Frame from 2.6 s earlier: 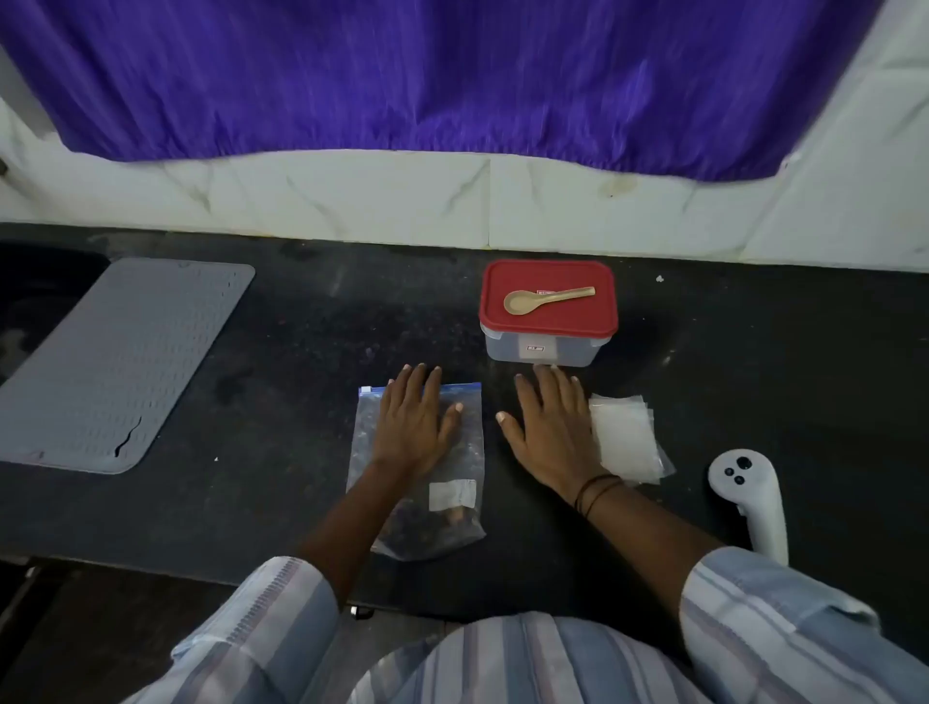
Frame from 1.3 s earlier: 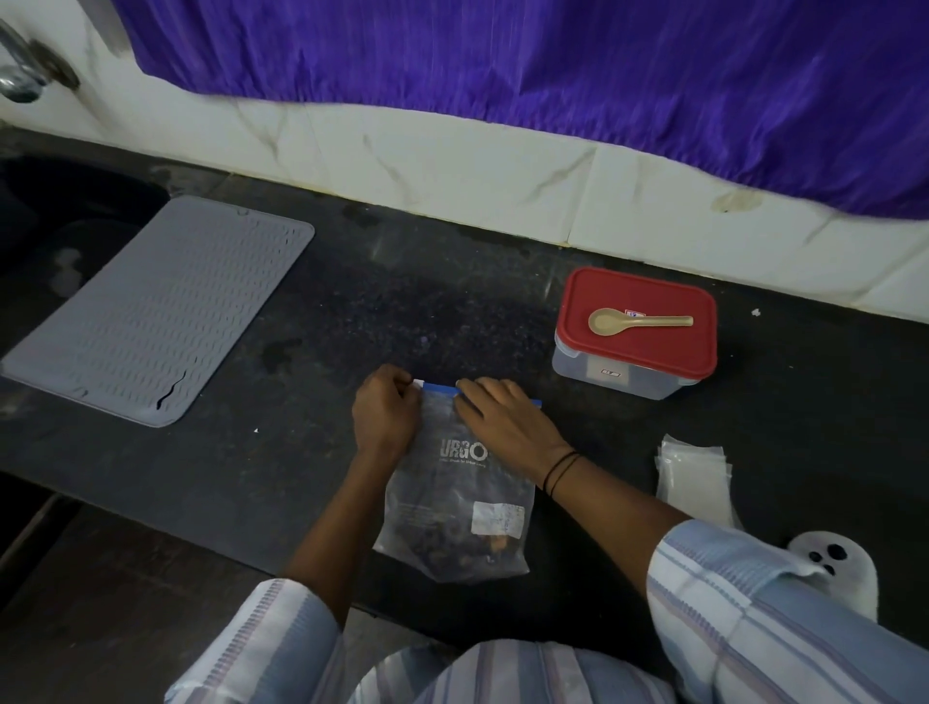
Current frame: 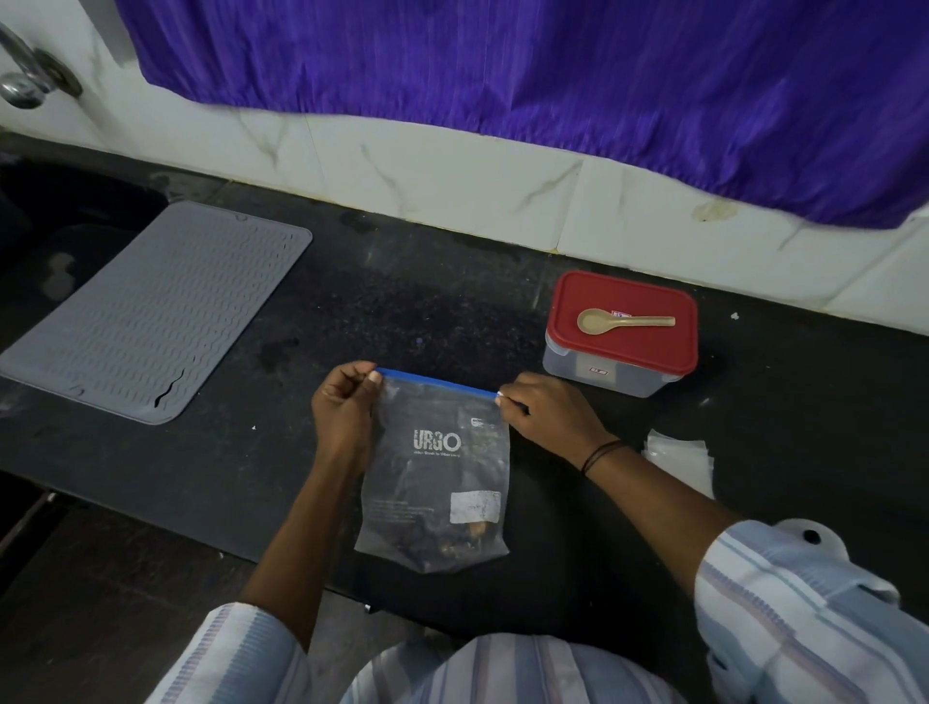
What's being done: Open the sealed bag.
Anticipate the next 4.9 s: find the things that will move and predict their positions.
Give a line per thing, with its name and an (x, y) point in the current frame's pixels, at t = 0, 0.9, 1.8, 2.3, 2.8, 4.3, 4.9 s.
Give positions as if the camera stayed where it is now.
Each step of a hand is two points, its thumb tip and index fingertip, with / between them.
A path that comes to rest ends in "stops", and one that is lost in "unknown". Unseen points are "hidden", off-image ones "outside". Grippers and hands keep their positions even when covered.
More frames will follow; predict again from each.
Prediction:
large clear bag with blue zipper: (436, 472) (437, 494) (487, 458) (495, 496) (481, 469) (522, 503) (519, 487)
left hand: (379, 378)/(377, 371) (457, 423)/(461, 433) (474, 426)/(500, 427) (492, 438)/(486, 462) (462, 403)/(524, 434) (520, 479)/(498, 462) (494, 457)/(497, 453)
right hand: (501, 397)/(507, 406) (517, 407)/(506, 398) (529, 416)/(520, 409) (513, 453)/(523, 439) (523, 455)/(518, 440) (548, 443)/(538, 444) (557, 460)/(557, 422)

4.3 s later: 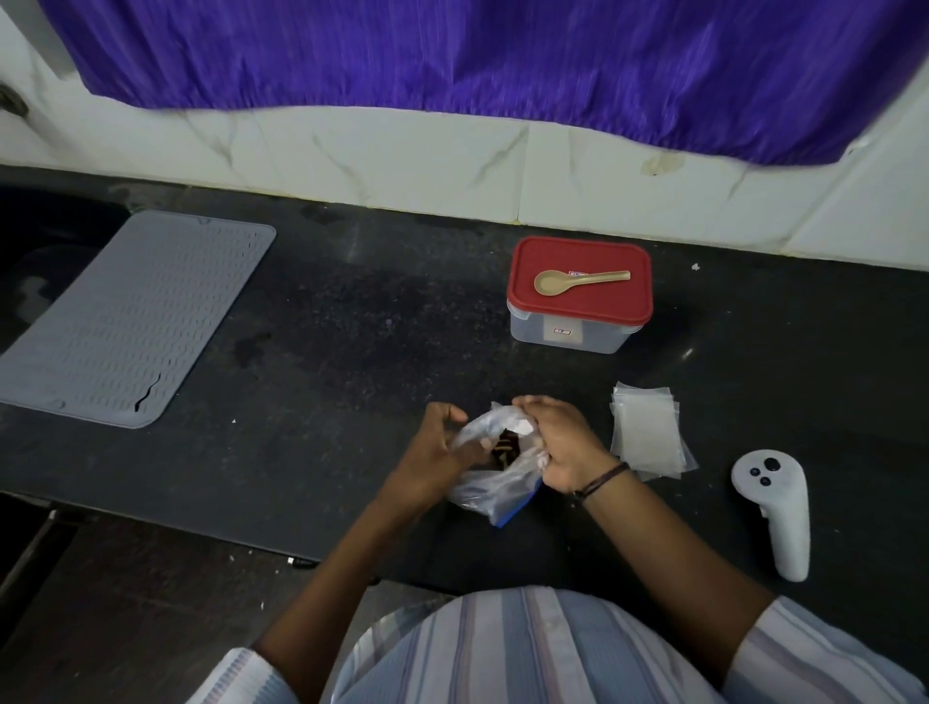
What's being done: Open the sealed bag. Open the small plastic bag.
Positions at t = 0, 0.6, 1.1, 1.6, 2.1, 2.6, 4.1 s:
large clear bag with blue zipper: (498, 464) (491, 454) (496, 461) (521, 454) (524, 457) (549, 462) (649, 465)
left hand: (488, 439)/(467, 426) (462, 421)/(465, 417) (467, 432)/(489, 427) (491, 457)/(508, 384) (487, 454)/(504, 400) (502, 436)/(503, 403) (623, 410)/(626, 399)
right hand: (517, 404)/(506, 406) (523, 417)/(521, 383) (523, 444)/(522, 436) (496, 487)/(523, 412) (508, 467)/(521, 412) (540, 438)/(544, 410) (640, 429)/(644, 414)

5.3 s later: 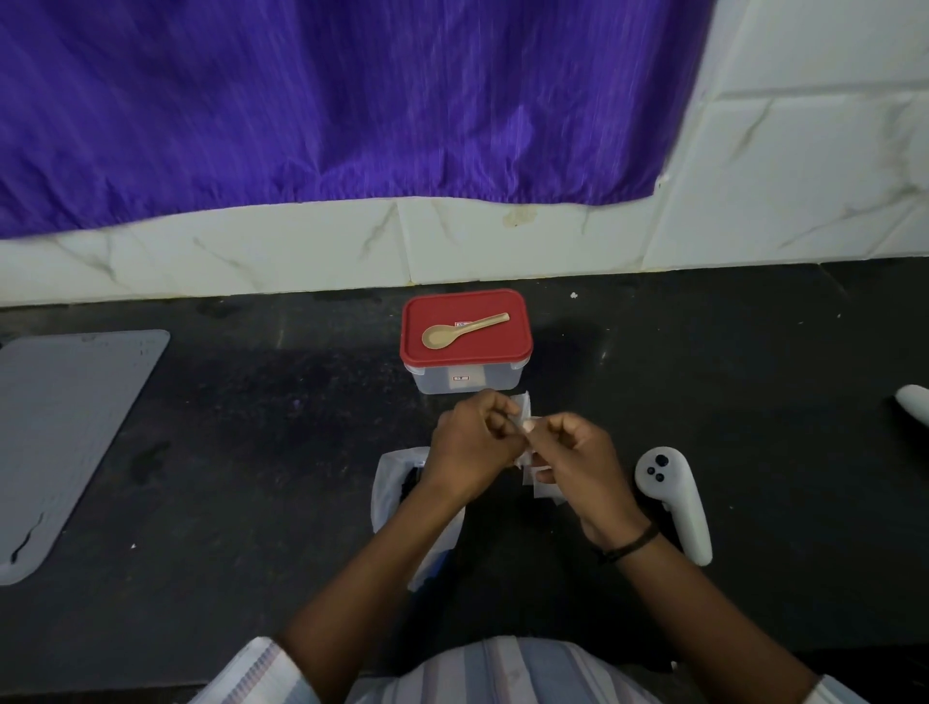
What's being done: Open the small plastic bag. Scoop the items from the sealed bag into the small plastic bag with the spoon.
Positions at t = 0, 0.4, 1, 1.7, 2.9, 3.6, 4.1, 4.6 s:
small beige spoon: (463, 329) (463, 329) (463, 329) (463, 329) (463, 329) (463, 329) (464, 328) (439, 462)
small clear zip bag: (523, 425) (492, 418) (477, 427) (479, 452) (429, 453) (414, 434) (352, 441) (363, 466)
left hand: (522, 441)/(518, 419) (487, 434)/(487, 424) (453, 421)/(443, 417) (446, 441)/(452, 437) (446, 472)/(449, 403) (441, 440)/(427, 407) (385, 438)/(355, 412) (388, 469)/(360, 458)
right hand: (528, 423)/(525, 435) (497, 423)/(494, 438) (490, 427)/(498, 421) (486, 431)/(469, 433) (427, 444)/(461, 463) (406, 420)/(409, 451) (482, 314)/(484, 309) (448, 463)/(445, 464)

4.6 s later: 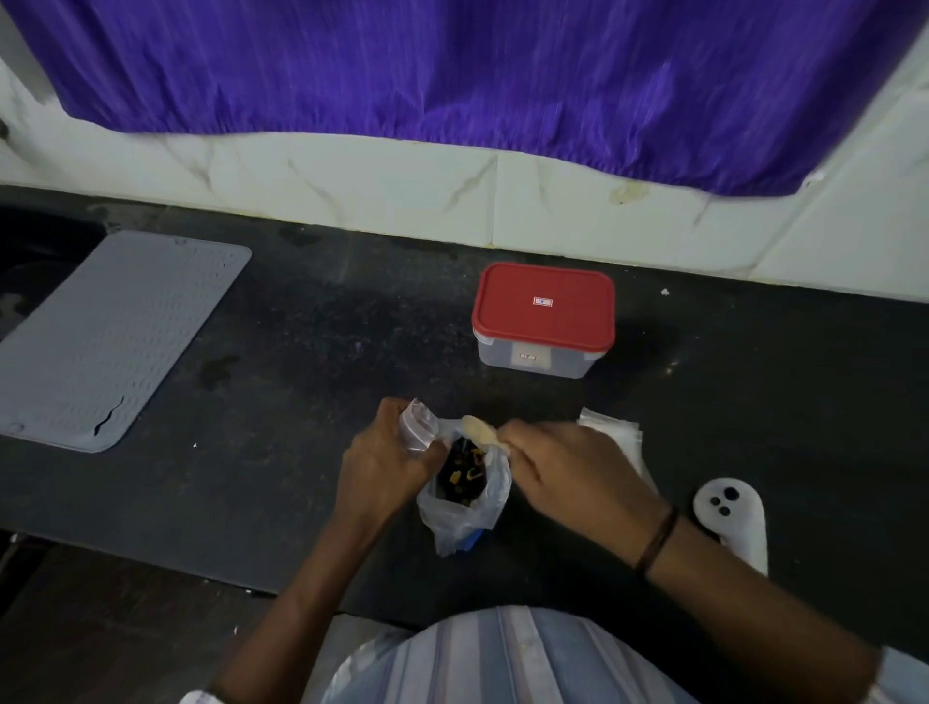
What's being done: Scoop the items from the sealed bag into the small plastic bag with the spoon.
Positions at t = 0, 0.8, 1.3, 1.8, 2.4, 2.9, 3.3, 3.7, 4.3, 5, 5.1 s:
small beige spoon: (498, 443) (478, 482) (482, 483) (507, 471) (447, 445) (487, 488) (482, 488) (487, 489) (501, 465) (466, 440) (488, 443)
small clear zip bag: (418, 427) (419, 440) (404, 438) (409, 442) (431, 448) (416, 447) (404, 443) (397, 443) (404, 448) stops
left hand: (442, 436)/(417, 418) (438, 457)/(430, 442) (434, 459)/(425, 444) (440, 452)/(419, 423) (458, 452)/(440, 429) (441, 460)/(416, 438) (428, 456)/(428, 445) (423, 459)/(420, 446) (440, 453)/(407, 427) (445, 454)/(416, 431) (441, 453)/(405, 426)
right hand: (509, 448)/(504, 447) (481, 475)/(485, 476) (494, 480)/(481, 474) (548, 469)/(521, 471) (480, 469)/(463, 462) (504, 512)/(510, 518) (492, 478)/(495, 498) (500, 480)/(489, 485) (546, 459)/(525, 464) (494, 451)/(485, 440) (516, 446)/(510, 437)

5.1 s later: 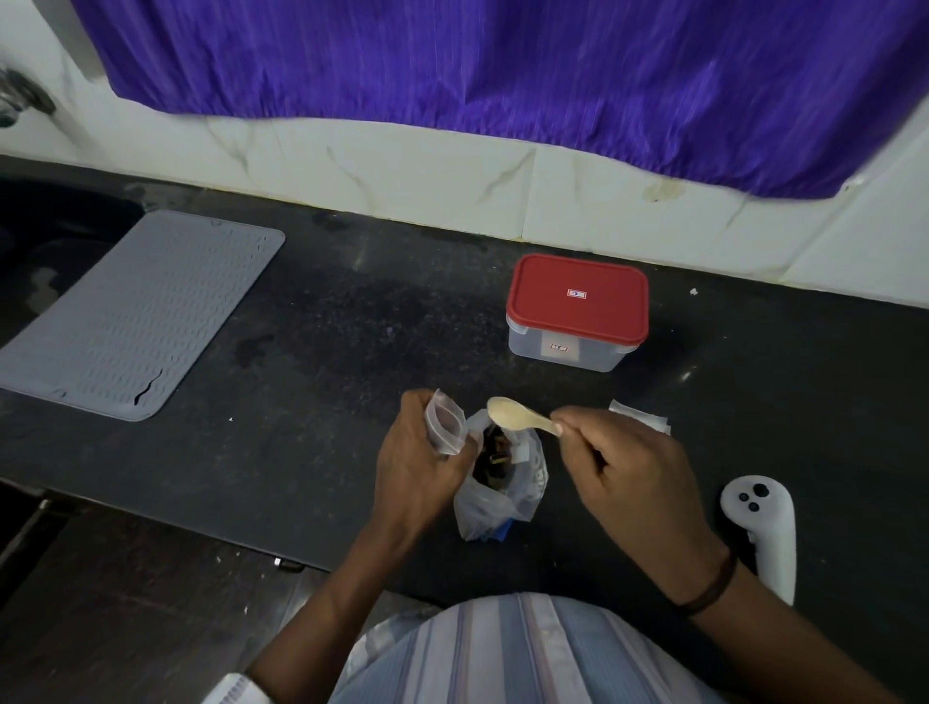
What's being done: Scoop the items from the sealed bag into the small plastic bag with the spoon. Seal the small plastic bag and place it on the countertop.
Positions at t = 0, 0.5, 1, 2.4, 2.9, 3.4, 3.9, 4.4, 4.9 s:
small beige spoon: (534, 421) (515, 459) (516, 460) (526, 436) (485, 434) (519, 466) (539, 480) (564, 498) (564, 498)
small clear zip bag: (446, 424) (455, 423) (454, 424) (469, 436) (457, 437) (449, 426) (521, 427) (602, 413) (603, 392)
left hand: (479, 433)/(446, 405) (473, 438)/(458, 423) (476, 460)/(465, 438) (495, 444)/(474, 419) (491, 441)/(466, 412) (497, 438)/(448, 402) (546, 448)/(507, 395) (564, 372)/(566, 392) (563, 362)/(554, 381)
right hand: (564, 424)/(555, 417) (544, 498)/(547, 497) (532, 485)/(543, 494) (557, 428)/(538, 432) (530, 452)/(504, 437) (540, 510)/(525, 484) (521, 451)/(522, 445) (617, 385)/(601, 378) (616, 376)/(621, 381)

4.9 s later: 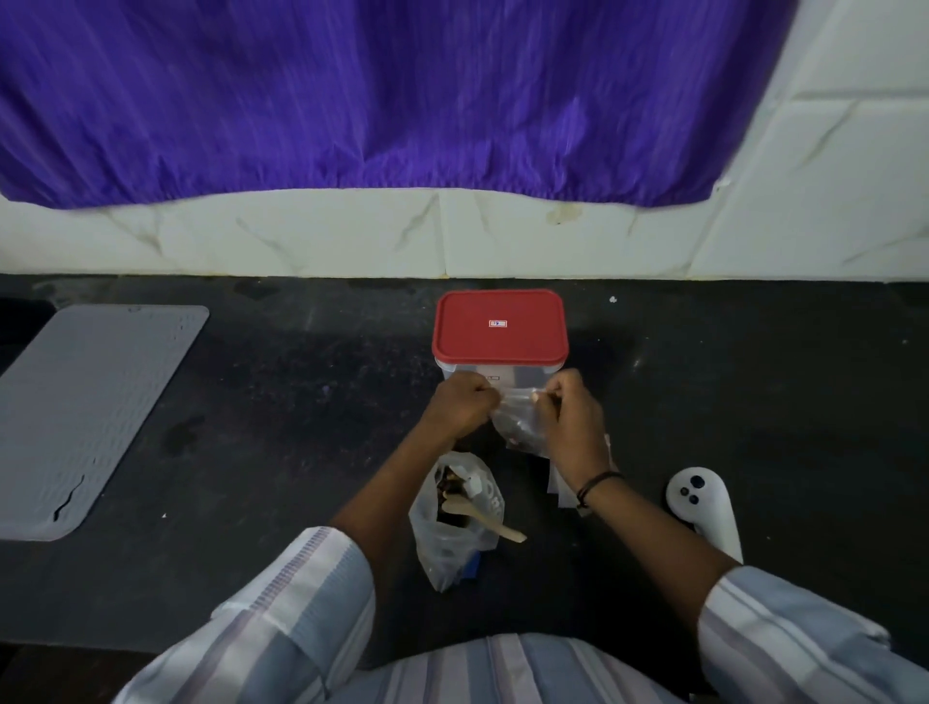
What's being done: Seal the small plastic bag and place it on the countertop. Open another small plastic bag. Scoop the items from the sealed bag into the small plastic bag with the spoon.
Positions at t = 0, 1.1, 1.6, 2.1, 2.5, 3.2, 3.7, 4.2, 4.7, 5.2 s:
small clear zip bag: (521, 420) (497, 425) stops
small clear zip bag: hidden (580, 467) (552, 434) (503, 462) (487, 470) (467, 465) (461, 468) (405, 435) (404, 476) (402, 468)
left hand: (494, 391)/(489, 411) (545, 432)/(529, 432) (580, 480)/(548, 383) (514, 487)/(509, 420) (513, 485)/(505, 431) (492, 481)/(476, 424) (484, 482)/(474, 424) (421, 448)/(409, 431) (434, 491)/(402, 469) (436, 498)/(429, 475)
right hand: (545, 396)/(549, 400) (605, 453)/(605, 460) (573, 447)/(574, 433) (504, 454)/(498, 474) (475, 457)/(487, 479) (486, 463)/(482, 449) (454, 468)/(447, 473) (476, 490)/(480, 451) (507, 523)/(508, 524) (492, 526)/(496, 521)

